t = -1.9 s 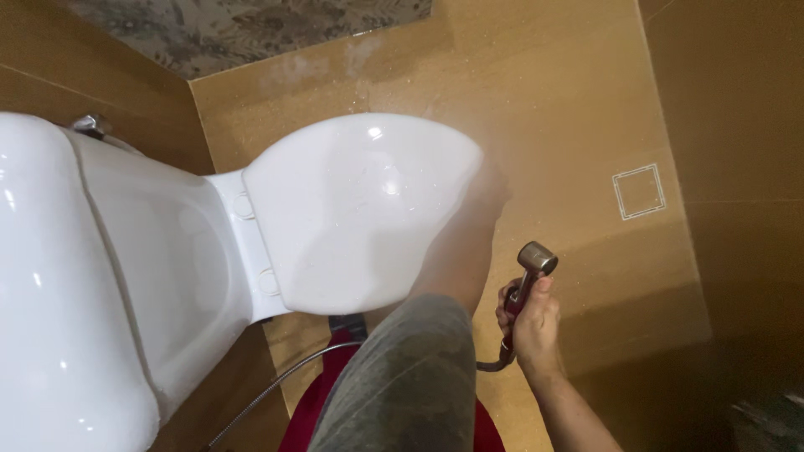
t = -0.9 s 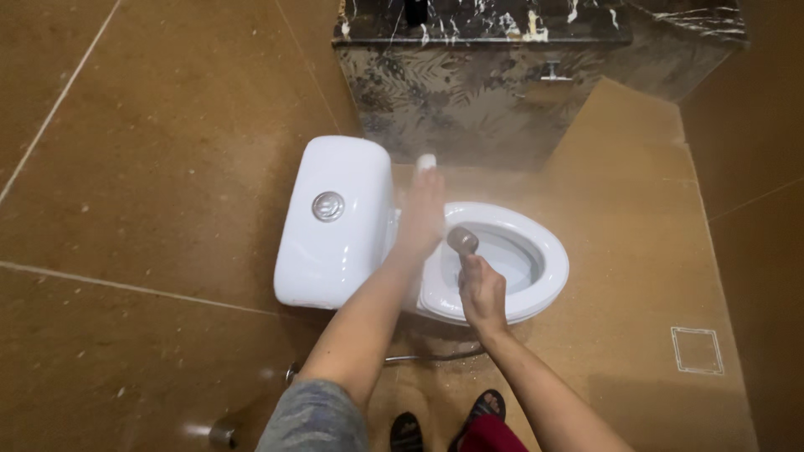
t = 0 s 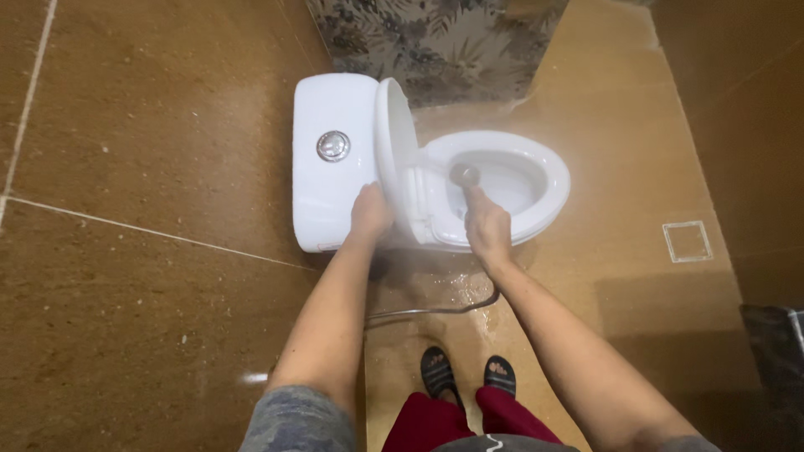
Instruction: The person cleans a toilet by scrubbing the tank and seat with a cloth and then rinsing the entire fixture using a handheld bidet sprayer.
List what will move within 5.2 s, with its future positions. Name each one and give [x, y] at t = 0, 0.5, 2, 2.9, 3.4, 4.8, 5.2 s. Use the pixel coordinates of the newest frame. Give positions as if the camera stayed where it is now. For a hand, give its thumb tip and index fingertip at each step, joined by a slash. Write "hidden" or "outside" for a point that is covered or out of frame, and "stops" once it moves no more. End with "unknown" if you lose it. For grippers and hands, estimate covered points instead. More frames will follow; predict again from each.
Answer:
chrome handheld bidet sprayer: [471, 192] [460, 211] [521, 236] [639, 241] [640, 252] [549, 279] [522, 248]
left hand: [383, 202]/[379, 193] [359, 238]/[354, 222] [425, 261]/[416, 242] [553, 273]/[535, 236] [541, 289]/[538, 248] [497, 296]/[495, 265] [481, 275]/[479, 246]
right hand: [471, 189]/[465, 208] [460, 210]/[451, 205] [533, 255]/[517, 216] [647, 231]/[622, 255] [647, 244]/[618, 287] [551, 273]/[534, 269] [524, 247]/[508, 254]

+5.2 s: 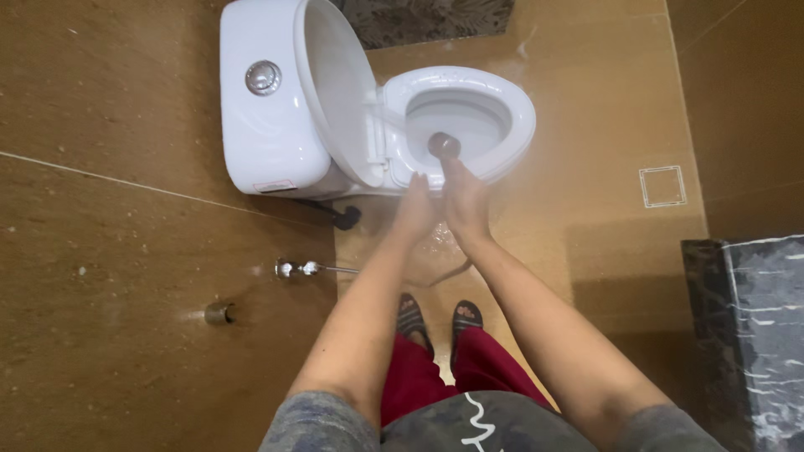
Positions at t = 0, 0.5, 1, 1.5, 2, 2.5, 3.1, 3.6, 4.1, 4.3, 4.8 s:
chrome handheld bidet sprayer: [450, 162] [401, 147] [398, 159] [510, 154] [565, 160] [578, 157] [577, 126] [482, 54] [388, 33] [389, 29] [399, 31]
white toilet seat ring: [457, 127] [457, 127] [457, 127] [457, 127] [457, 127] [435, 127] [451, 106] [395, 69] [356, 75] [360, 81] [354, 89]
left hand: [428, 201]/[427, 173] [333, 135]/[353, 144] [338, 100]/[359, 117] [420, 124]/[424, 133] [526, 139]/[527, 138] [531, 149]/[532, 136] [533, 120]/[545, 97] [412, 48]/[418, 7] [326, 44]/[321, 9] [336, 42]/[330, 14] [338, 45]/[327, 19]
right hand: [449, 159]/[439, 170] [399, 136]/[401, 167] [397, 159]/[394, 161] [513, 151]/[502, 150] [579, 153]/[555, 178] [594, 151]/[564, 168] [595, 120]/[561, 142] [495, 46]/[469, 86] [387, 20]/[389, 71] [391, 18]/[391, 69] [401, 13]/[404, 75]

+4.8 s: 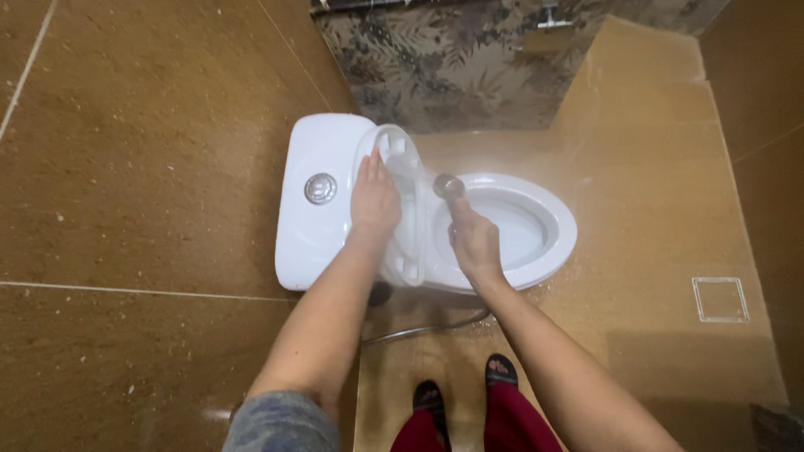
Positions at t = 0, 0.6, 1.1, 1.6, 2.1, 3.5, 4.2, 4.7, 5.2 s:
chrome handheld bidet sprayer: [455, 205] [458, 300] [484, 342] [528, 341] [529, 311] [635, 309] [548, 330] [587, 335] [648, 363]
left hand: [391, 191]/[382, 165] [419, 291]/[417, 268] [454, 317]/[454, 314] [462, 260]/[464, 259] [450, 276]/[443, 257] [494, 305]/[493, 276] [476, 309]/[471, 286] [472, 314]/[465, 291] [487, 324]/[487, 300]
right hand: [459, 195]/[455, 239] [455, 293]/[453, 317] [488, 340]/[483, 356] [534, 342]/[527, 352] [540, 311]/[519, 327] [635, 298]/[615, 343] [549, 334]/[538, 312] [584, 328]/[586, 369] [656, 350]/[623, 390]

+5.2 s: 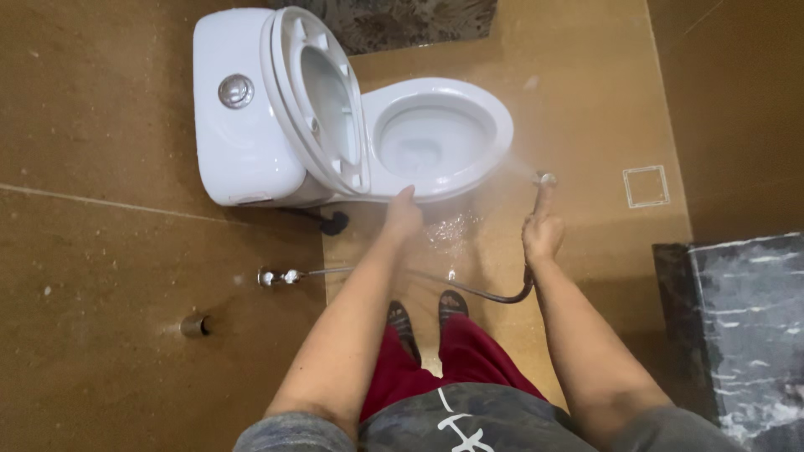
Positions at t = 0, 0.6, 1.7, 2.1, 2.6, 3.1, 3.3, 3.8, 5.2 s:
chrome handheld bidet sprayer: [543, 201] [536, 325] [508, 375] [536, 400] [553, 419] [568, 422] [570, 418] [545, 393] [563, 121]
left hand: [412, 204]/[411, 184] [405, 319]/[413, 292] [398, 366]/[404, 337] [433, 374]/[437, 350] [435, 382]/[439, 359] [440, 376]/[446, 356] [434, 378]/[440, 353] [401, 370]/[406, 340] [403, 209]/[406, 185]
right hand: [547, 186]/[526, 231] [573, 316]/[533, 323] [530, 373]/[500, 375] [566, 406]/[527, 398] [586, 427]/[544, 415] [609, 438]/[557, 416] [612, 431]/[558, 411] [582, 398]/[526, 388] [571, 104]/[544, 158]

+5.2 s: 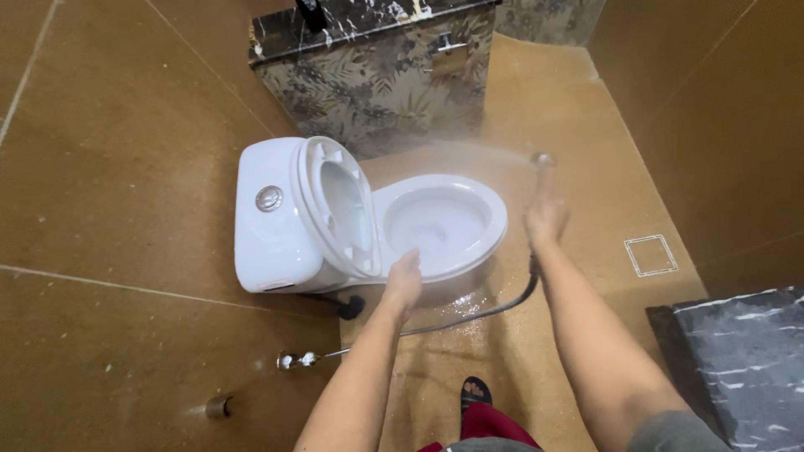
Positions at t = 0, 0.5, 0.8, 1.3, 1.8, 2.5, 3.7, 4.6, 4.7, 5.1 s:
chrome handheld bidet sprayer: [543, 183] [537, 192] [616, 223] [505, 255] [322, 300] [288, 293] [332, 122] [385, 170] [406, 173] [396, 172]
left hand: [416, 272]/[417, 250] [428, 263]/[432, 240] [443, 259]/[449, 242] [427, 283]/[433, 258] [302, 367]/[304, 335] [290, 340]/[294, 318] [304, 173]/[286, 159] [315, 166]/[301, 157] stops
right hand: [545, 169]/[533, 216] [543, 182]/[526, 227] [631, 206]/[589, 243] [525, 241]/[500, 273] [312, 297]/[336, 311] [278, 301]/[285, 283] [330, 108]/[339, 134] [391, 172]/[375, 170] [406, 173]/[401, 176] [408, 175]/[386, 175]

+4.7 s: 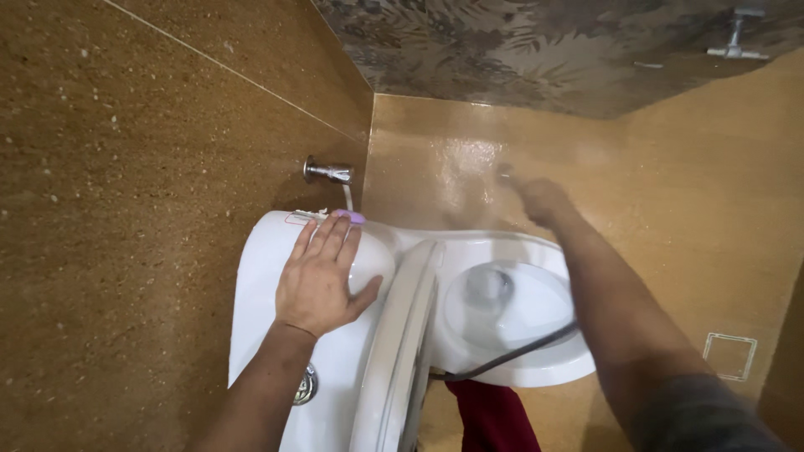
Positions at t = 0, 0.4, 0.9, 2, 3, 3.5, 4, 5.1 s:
chrome handheld bidet sprayer: [519, 185] [505, 181] [385, 173] [424, 168] [362, 159] [418, 169] [476, 259] outside
white toilet lid: [387, 352] [387, 352] [387, 352] [387, 352] [387, 352] [387, 352] [387, 352] outside
white toilet seat ring: [412, 354] [412, 354] [412, 354] [412, 354] [412, 354] [412, 354] [412, 354] outside
left hand: [377, 278]/[353, 223] [374, 280]/[349, 227] [371, 276]/[348, 227] [373, 284]/[349, 233] [369, 286]/[346, 237] [369, 289]/[346, 239] [342, 255]/[325, 216] outside
right hand: [519, 189]/[508, 181] [521, 203]/[485, 174] [368, 153]/[401, 191] [411, 161]/[419, 164] [358, 147]/[382, 181] [422, 163]/[429, 190] [488, 251]/[472, 289] outside

